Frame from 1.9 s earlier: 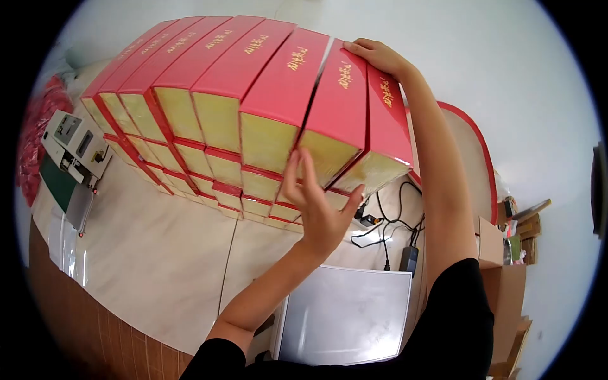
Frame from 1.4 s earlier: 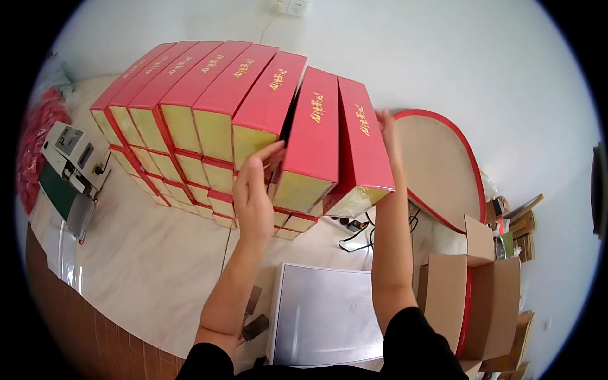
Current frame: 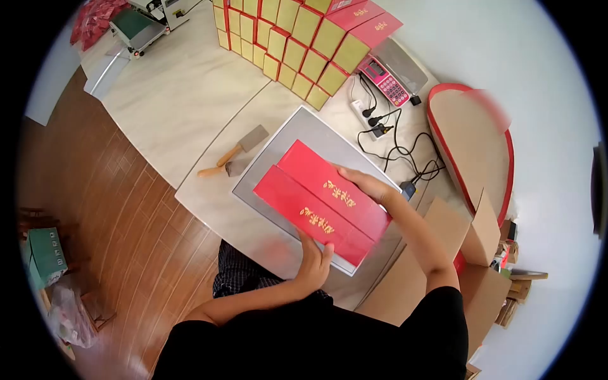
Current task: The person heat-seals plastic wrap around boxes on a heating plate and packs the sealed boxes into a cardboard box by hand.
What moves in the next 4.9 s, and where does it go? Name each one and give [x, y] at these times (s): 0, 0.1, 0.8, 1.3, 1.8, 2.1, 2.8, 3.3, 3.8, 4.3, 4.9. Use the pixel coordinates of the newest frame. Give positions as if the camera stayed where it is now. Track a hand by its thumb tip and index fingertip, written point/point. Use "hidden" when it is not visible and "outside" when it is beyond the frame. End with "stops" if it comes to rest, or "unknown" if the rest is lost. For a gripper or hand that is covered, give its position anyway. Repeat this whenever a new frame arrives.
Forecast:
red and gold tea box: [312, 217] [318, 213] [327, 216] [323, 215] [355, 238] [336, 217] [295, 189] [340, 220] [318, 202] [320, 201] [325, 201]
red and gold tea box: [335, 190] [338, 187] [347, 189] [337, 185] [373, 209] [352, 187] [311, 157] [358, 195] [336, 175] [336, 173] [349, 178]
left hand: [333, 246]/[302, 222] [336, 240]/[301, 219] [287, 149]/[288, 142] [286, 152]/[282, 157] [322, 176]/[327, 184] [304, 155]/[309, 164] [256, 119]/[263, 135] [317, 156]/[315, 167] [283, 135]/[284, 144] [270, 205]/[281, 203] [316, 206]/[298, 180]
right hand: [339, 168]/[321, 166] [338, 166]/[324, 166] [394, 218]/[391, 206] [386, 210]/[381, 199] [426, 235]/[415, 225] [410, 212]/[399, 204] [366, 183]/[356, 177] [403, 223]/[395, 217] [385, 199]/[381, 198] [383, 163]/[381, 159] [325, 155]/[328, 149]

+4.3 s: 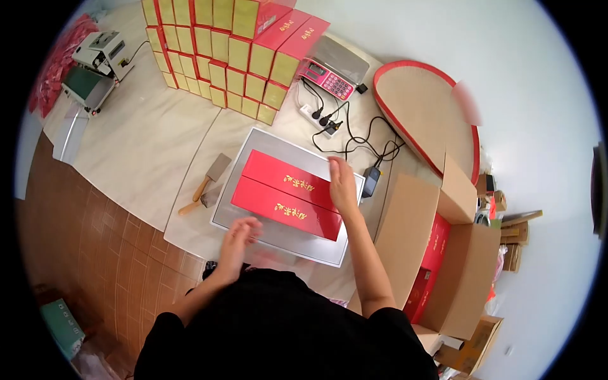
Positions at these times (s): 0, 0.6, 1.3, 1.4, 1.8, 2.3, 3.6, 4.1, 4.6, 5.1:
red and gold tea box: [287, 210] [291, 208] [316, 184] [317, 185] [314, 181] [313, 181] [312, 174] [308, 175] [278, 207] [286, 211]
red and gold tea box: [295, 181] [307, 183] [346, 194] [346, 195] [343, 194] [340, 195] [340, 188] [346, 185] [298, 180] [298, 183]
left hand: [245, 225]/[255, 221] [284, 215]/[264, 196] [298, 190]/[297, 164] [299, 174]/[299, 150] [326, 139]/[328, 124] [327, 139]/[327, 127] [313, 127]/[321, 129] [289, 164]/[307, 172] [304, 239]/[250, 211] [296, 236]/[251, 218]
right hand: [334, 162]/[331, 159] [280, 170]/[283, 162] [372, 215]/[368, 197] [383, 202]/[371, 188] [363, 165]/[371, 153] [362, 162]/[366, 160] [376, 166]/[363, 158] [342, 189]/[340, 182] [313, 165]/[298, 165] [315, 159]/[300, 157]

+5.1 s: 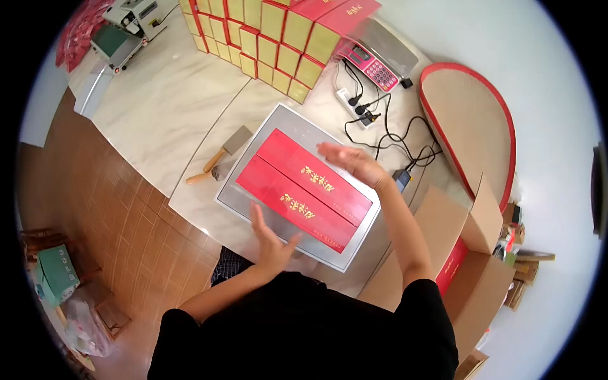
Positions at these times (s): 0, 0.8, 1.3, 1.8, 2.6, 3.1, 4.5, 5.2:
red and gold tea box: [296, 205] [329, 232] [276, 200] [283, 194] [299, 194] [315, 156] stops
red and gold tea box: [315, 177] [347, 202] [289, 168] [297, 161] [320, 166] [318, 165] [357, 165] [357, 165]
left hand: [302, 235]/[255, 206] [291, 170]/[295, 179] [229, 141]/[239, 149] [240, 128]/[247, 143] [269, 130]/[272, 139] [247, 194]/[248, 181] [246, 209]/[259, 176] [240, 213]/[256, 193]
right hand: [341, 153]/[324, 146] [410, 230]/[400, 214] [352, 191]/[348, 180] [357, 188]/[349, 178] [370, 197]/[365, 192] [319, 128]/[315, 136] [334, 231]/[372, 209] [331, 242]/[359, 222]

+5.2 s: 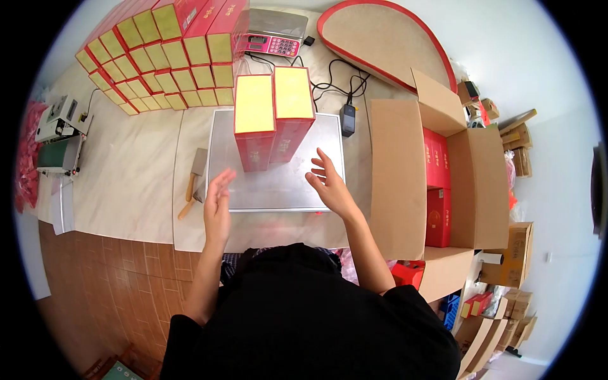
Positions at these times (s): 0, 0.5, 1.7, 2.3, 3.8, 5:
red and gold tea box: [255, 120] [255, 120] [255, 120] [250, 120] [271, 218] [228, 189]
red and gold tea box: [292, 111] [292, 111] [292, 111] [291, 110] [318, 218] [320, 194]
left hand: [224, 193]/[228, 171] [225, 191]/[227, 174] [221, 162]/[223, 149] [230, 130]/[229, 123] [226, 201]/[261, 197] [234, 191]/[222, 157]
right hand: [307, 175]/[320, 150] [308, 177]/[318, 154] [317, 147]/[323, 131] [307, 108]/[299, 104] [319, 187]/[299, 187] [322, 184]/[333, 153]

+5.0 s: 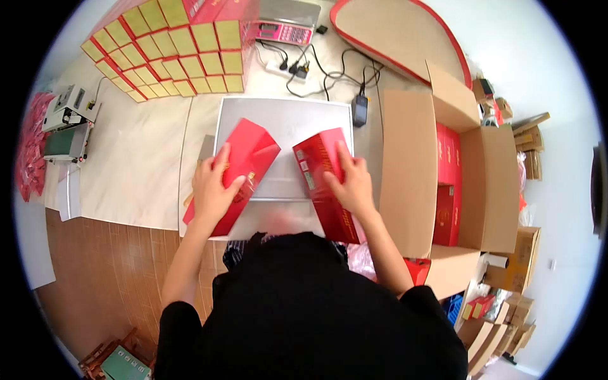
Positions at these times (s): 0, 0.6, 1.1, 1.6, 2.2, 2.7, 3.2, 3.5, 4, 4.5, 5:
red and gold tea box: [231, 177] [222, 183] [214, 202] [205, 261] [255, 229] [265, 228] [261, 231] stops
red and gold tea box: [328, 185] [354, 190] [308, 176] [286, 171] [273, 119] [280, 147] [296, 188] [311, 190] [348, 185] [347, 179] [357, 177]
left hand: [238, 179]/[227, 144] [204, 171]/[245, 157] [173, 198]/[195, 184] [205, 273]/[177, 260] [266, 242]/[269, 216] [272, 246]/[278, 226] [237, 250]/[232, 238] [261, 221]/[255, 196] [324, 191]/[307, 168] [320, 186]/[317, 171] [336, 179]/[334, 157]
right hand: [329, 174]/[342, 144] [362, 161]/[341, 151] [303, 153]/[295, 134] [299, 203]/[280, 160] [278, 139]/[265, 105] [283, 167]/[268, 132] [324, 175]/[297, 174] [335, 182]/[296, 181] [372, 178]/[342, 170] [369, 174]/[344, 166] [369, 174]/[347, 166]

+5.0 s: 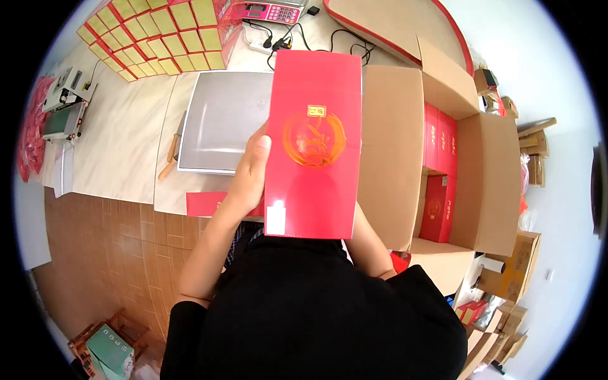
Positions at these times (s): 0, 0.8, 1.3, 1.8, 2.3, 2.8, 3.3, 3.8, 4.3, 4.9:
red and gold tea box: [313, 144] [253, 136] [244, 150] [230, 90] [257, 142] [321, 170] [375, 193] [433, 208] [475, 212] [451, 205]
left hand: [266, 134]/[278, 117] [271, 159]/[228, 146] [195, 208]/[182, 204] [191, 213]/[188, 205] [196, 222]/[197, 213] [236, 183]/[243, 169] [351, 187]/[325, 140] [440, 184]/[415, 147] [383, 165]/[384, 147] [259, 164]/[265, 157]
right hand: [334, 145]/[310, 136] [260, 174]/[275, 111] [261, 176]/[239, 140] [234, 107]/[223, 76] [270, 165]/[247, 129] [334, 159]/[299, 156] [392, 182]/[361, 171] [462, 218]/[443, 203] [493, 228]/[487, 215] [457, 196]/[465, 202]

